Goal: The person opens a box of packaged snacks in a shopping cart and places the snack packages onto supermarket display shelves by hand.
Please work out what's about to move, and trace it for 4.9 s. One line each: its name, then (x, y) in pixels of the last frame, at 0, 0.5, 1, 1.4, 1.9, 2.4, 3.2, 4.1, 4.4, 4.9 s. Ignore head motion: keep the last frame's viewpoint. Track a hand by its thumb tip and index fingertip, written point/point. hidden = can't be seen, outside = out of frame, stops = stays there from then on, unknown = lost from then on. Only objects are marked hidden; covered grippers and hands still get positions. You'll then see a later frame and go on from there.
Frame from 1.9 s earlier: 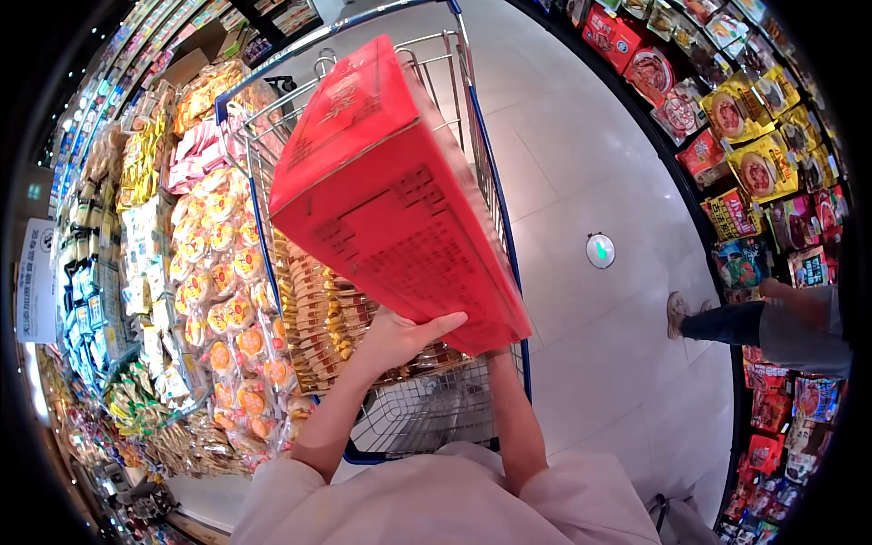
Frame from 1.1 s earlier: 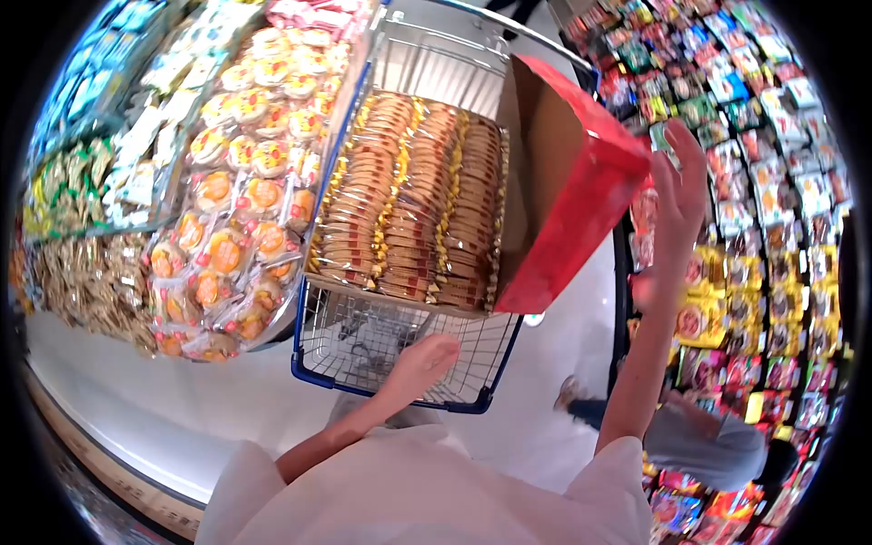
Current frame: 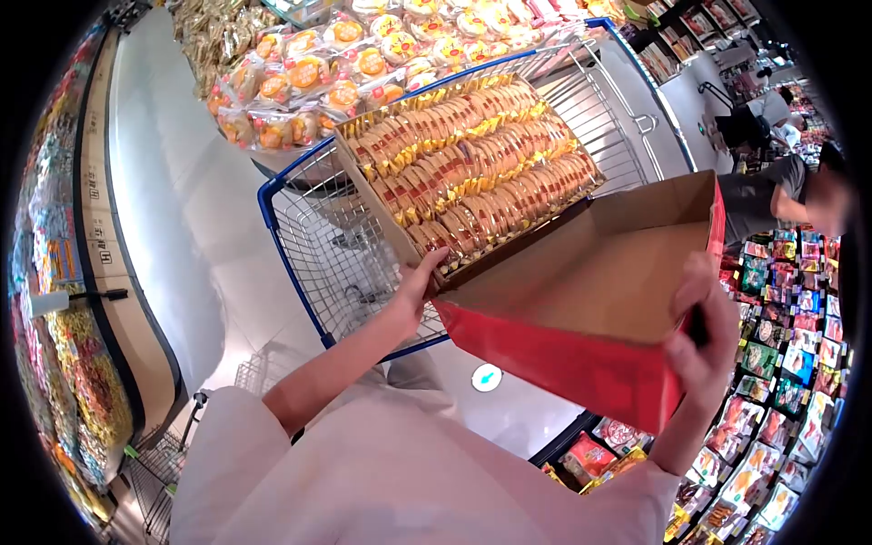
red cardboard box lid: (593, 300) (577, 255) (546, 183) stops
small bunch of yellow-edged pancake packets: hidden hidden hidden hidden hidden hidden (344, 125) (343, 80) (333, 87) (298, 154)
left hand: (440, 250)/(435, 254) (435, 258)/(435, 266) (359, 269)/(368, 274) (279, 173)/(288, 172) (347, 125)/(349, 125) (351, 135)/(353, 137) (349, 79)/(373, 77) (310, 60)/(331, 59) (309, 88)/(327, 73) (292, 148)/(310, 143)
right hand: (650, 345)/(679, 314) (584, 174)/(614, 179) (588, 62)/(582, 61) (341, 143)/(347, 137) (363, 154)/(367, 150) (374, 155)/(380, 154) (391, 155)/(373, 147) (367, 82)/(388, 77) (354, 83)/(378, 73) (314, 155)/(333, 139)

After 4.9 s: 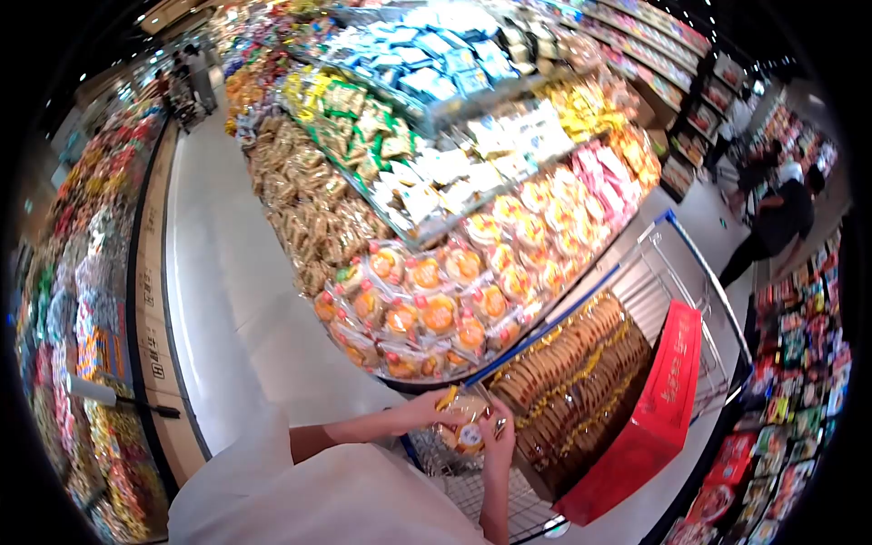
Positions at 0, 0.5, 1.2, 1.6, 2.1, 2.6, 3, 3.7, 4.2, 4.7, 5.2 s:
small bunch of yellow-edged pancake packets: (463, 418) (438, 440) (382, 423) (379, 403) (463, 448) (488, 473) (508, 459) (513, 452) (517, 449) (475, 417) (308, 353)
stack of yellow-edged pancake packets: hidden hidden hidden hidden hidden hidden (530, 383) (542, 393) (509, 378) (388, 336) (268, 350)
left hand: (466, 421)/(469, 405) (430, 432)/(438, 430) (374, 416)/(388, 408) (362, 399)/(380, 387) (458, 394)/(459, 386) (508, 395)/(536, 383) (500, 393)/(524, 376) (518, 401)/(539, 376) (497, 389)/(505, 355) (354, 349)/(379, 321) (261, 337)/(290, 325)
right hand: (480, 422)/(492, 403) (477, 438)/(471, 430) (399, 417)/(409, 410) (432, 406)/(437, 393) (470, 461)/(485, 445) (497, 486)/(511, 472) (521, 472)/(530, 458) (525, 467)/(529, 454) (531, 462)/(537, 448) (500, 424)/(498, 406) (322, 343)/(308, 336)

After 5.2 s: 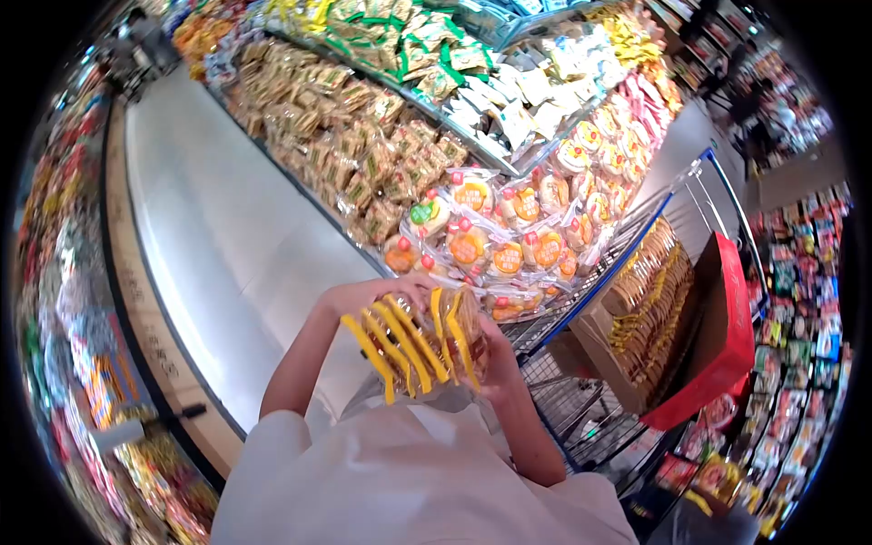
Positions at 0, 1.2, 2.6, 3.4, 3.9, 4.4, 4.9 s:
small bunch of yellow-edged pancake packets: (461, 335) (416, 224) outside outside outside outside outside
stack of yellow-edged pancake packets: (398, 346) (384, 226) outside outside outside outside outside
left hand: (387, 333)/(419, 304) (370, 219)/(387, 183) unknown
right hand: (473, 317)/(444, 311) (435, 220)/(464, 181) unknown

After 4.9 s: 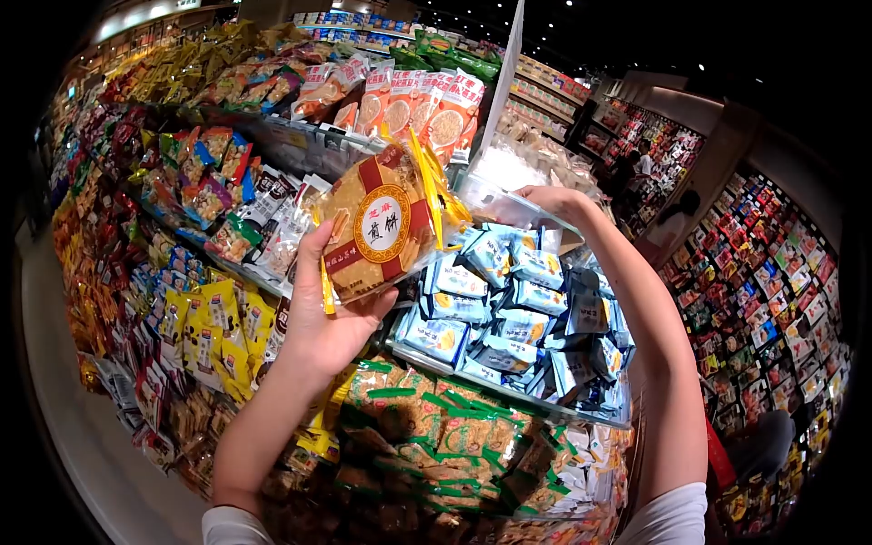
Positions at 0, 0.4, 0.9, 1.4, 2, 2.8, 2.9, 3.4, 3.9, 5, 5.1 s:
stack of yellow-edged pancake packets: (384, 221) (429, 263) (463, 201) (411, 211) (436, 220) (500, 252) (492, 250) (479, 269) (482, 284) (448, 245) (461, 251)
round sesame pancake packet: hidden (435, 260) (513, 235) (572, 218) (569, 244) hidden hidden hidden hidden hidden hidden
round sesame pancake packet: hidden hidden hidden (414, 206) (439, 217) (524, 250) (523, 244) (507, 224) (582, 172) (522, 189) (522, 189)
round sesame pancake packet: hidden hidden hidden hidden hidden hidden hidden hidden (481, 280) (447, 242) (460, 248)
left hand: (323, 224)/(365, 225) (388, 253)/(408, 248) (424, 183)/(447, 184) (380, 214)/(383, 208) (402, 221)/(405, 214) (489, 230)/(468, 198) (464, 219)/(459, 201) (477, 245)/(469, 225) (459, 271)/(448, 237) (422, 243)/(407, 196) (445, 253)/(431, 204)
right hand: (505, 221)/(493, 216) (540, 135)/(531, 136) (541, 236)/(541, 188) (586, 236)/(582, 219) (560, 243)/(556, 244) (529, 251)/(542, 220) (538, 243)/(541, 218) (533, 246)/(528, 220) (599, 167)/(596, 154) (554, 164)/(555, 163) (588, 145)/(567, 160)

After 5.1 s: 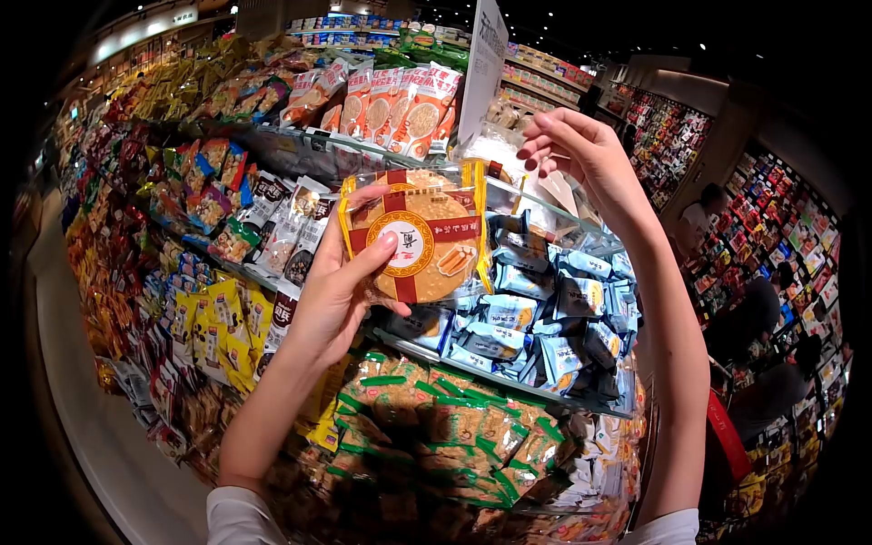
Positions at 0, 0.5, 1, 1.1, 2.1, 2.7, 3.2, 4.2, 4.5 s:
stack of yellow-edged pancake packets: (414, 234) (450, 230) (460, 268) (463, 272) (439, 232) (514, 229) (596, 156) (582, 138) (576, 168)
round sesame pancake packet: (414, 232) (515, 156) (471, 192) (487, 226) (550, 201) (563, 205) stops
round sesame pancake packet: hidden hidden hidden hidden hidden hidden (618, 174) (664, 195) (659, 199)
left hand: (394, 236)/(386, 193) (392, 207)/(421, 199) (446, 236)/(443, 212) (453, 241)/(451, 214) (414, 214)/(417, 213) (496, 234)/(478, 160) (609, 124)/(564, 88) (585, 138)/(597, 126) (557, 182)/(561, 169)
right hand: (545, 118)/(529, 137) (540, 155)/(546, 147) (548, 194)/(542, 171) (555, 185)/(540, 167) (577, 207)/(571, 211) (598, 189)/(583, 174) (586, 218)/(600, 122) (680, 186)/(666, 182) (676, 193)/(663, 190)

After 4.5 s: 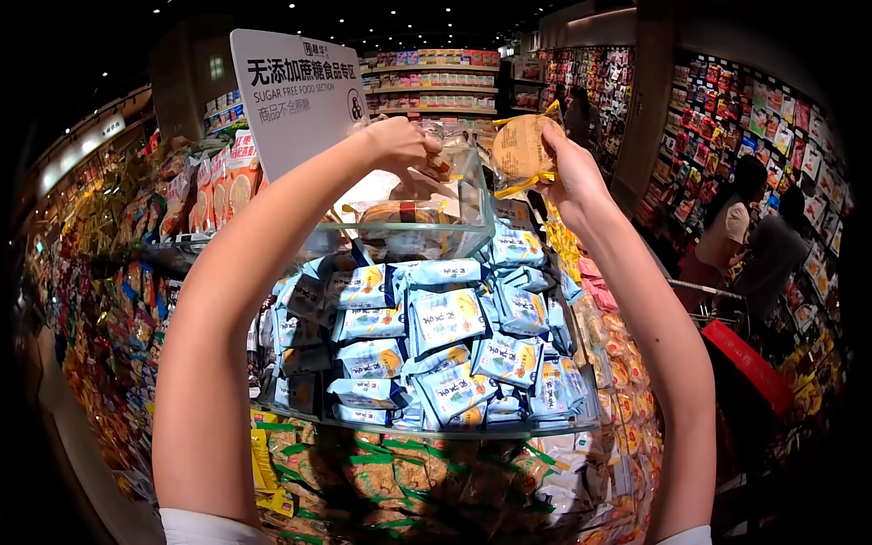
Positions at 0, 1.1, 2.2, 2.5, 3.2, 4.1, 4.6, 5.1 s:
stack of yellow-edged pancake packets: (431, 158) (406, 177) (408, 179) (408, 179) (404, 199) hidden hidden hidden
round sesame pancake packet: (525, 147) (444, 189) (453, 207) (450, 204) (466, 170) (462, 200) (458, 205) (460, 207)
left hand: (413, 184)/(417, 167) (389, 194)/(372, 192) (382, 193)/(378, 193) (386, 192)/(389, 189) (397, 205)/(399, 201) (427, 211)/(448, 207) (446, 214)/(438, 188) (439, 219)/(442, 205)
right hand: (546, 128)/(532, 133) (447, 179)/(450, 169) (448, 198)/(448, 195) (422, 190)/(415, 155) (490, 128)/(473, 126) (465, 203)/(458, 185) (457, 201)/(454, 185) (457, 197)/(454, 193)

